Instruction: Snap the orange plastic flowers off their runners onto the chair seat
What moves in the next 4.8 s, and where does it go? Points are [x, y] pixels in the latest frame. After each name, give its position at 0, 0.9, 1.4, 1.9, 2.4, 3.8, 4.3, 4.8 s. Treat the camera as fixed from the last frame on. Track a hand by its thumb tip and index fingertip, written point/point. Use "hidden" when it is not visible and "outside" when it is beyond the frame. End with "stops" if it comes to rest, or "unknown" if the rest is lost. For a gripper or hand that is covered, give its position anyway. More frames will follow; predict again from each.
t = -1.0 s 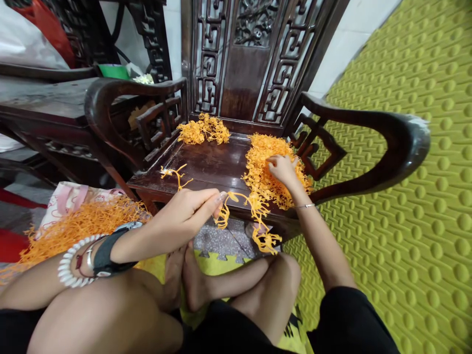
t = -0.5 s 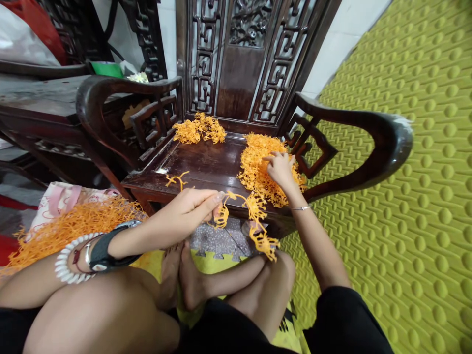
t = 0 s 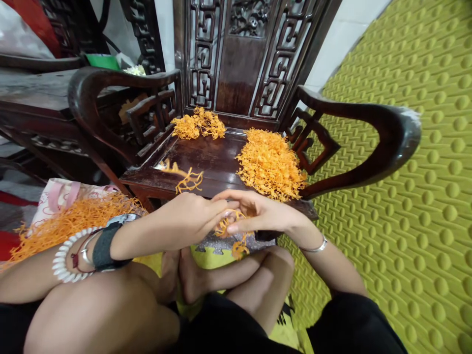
orange plastic flower runner: [220, 214] [225, 231] [229, 244] [224, 202] [234, 190] [205, 267] [61, 160] hidden
left hand: [227, 212]/[221, 220] [226, 239]/[202, 246] [217, 238]/[202, 254] [214, 202]/[192, 224] [227, 190]/[211, 213] [182, 239]/[175, 243] [62, 157]/[82, 170] [97, 240]/[90, 231]
right hand: [233, 233]/[212, 206] [236, 215]/[256, 239] unknown

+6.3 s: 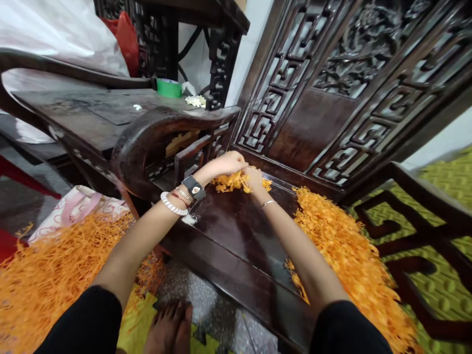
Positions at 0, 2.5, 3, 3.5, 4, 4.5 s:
orange plastic flower runner: [236, 181] [254, 113] [298, 147] hidden hidden outside
left hand: [244, 164]/[238, 170] [235, 92]/[238, 106] [289, 147]/[285, 149] unknown
right hand: [236, 175]/[239, 170] [309, 45]/[290, 86] [321, 123]/[282, 155] outside outside outside

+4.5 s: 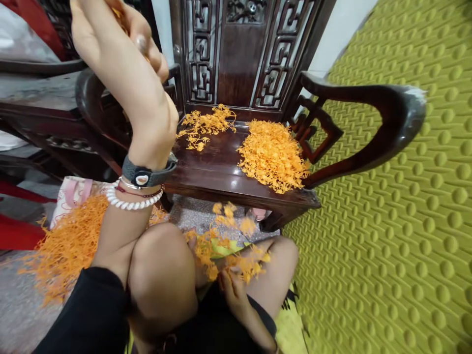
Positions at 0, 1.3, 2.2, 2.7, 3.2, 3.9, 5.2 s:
orange plastic flower runner: [227, 248] [280, 245] [261, 282] [247, 310] [205, 241] [216, 218] [215, 277]
left hand: outside/[122, 24] [288, 179]/[287, 177] unknown
right hand: [225, 271]/[224, 288] [293, 251]/[288, 276] unknown

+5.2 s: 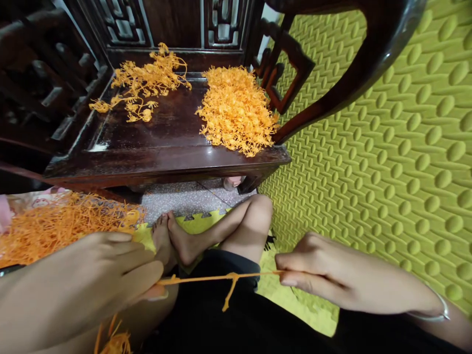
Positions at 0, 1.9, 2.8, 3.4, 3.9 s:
orange plastic flower runner: [184, 281] [175, 220] [178, 237] [175, 277] [158, 239]
small cluster of orange plastic flowers: hidden [195, 160] [195, 174] [288, 235] hidden
left hand: [162, 278]/[139, 286] [186, 192]/[161, 239] unknown
right hand: [283, 284]/[301, 292] [313, 56]/[280, 103] [180, 180]/[176, 186] [300, 183]/[269, 224] unknown

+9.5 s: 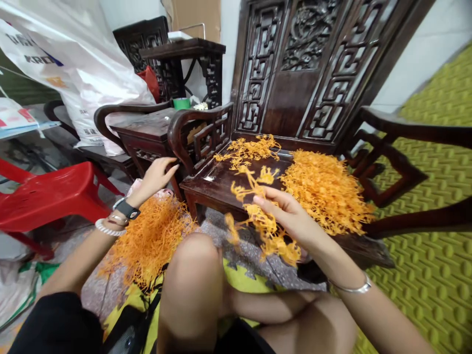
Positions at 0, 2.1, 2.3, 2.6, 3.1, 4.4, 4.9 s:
orange plastic flower runner: [262, 216] [296, 281] [291, 283] [320, 235] [277, 239] [243, 228] [250, 233]
left hand: [177, 167]/[177, 162] [300, 251]/[266, 265] [296, 248]/[285, 268] [293, 216]/[286, 232] [290, 203]/[281, 216] [255, 212]/[260, 227] unknown

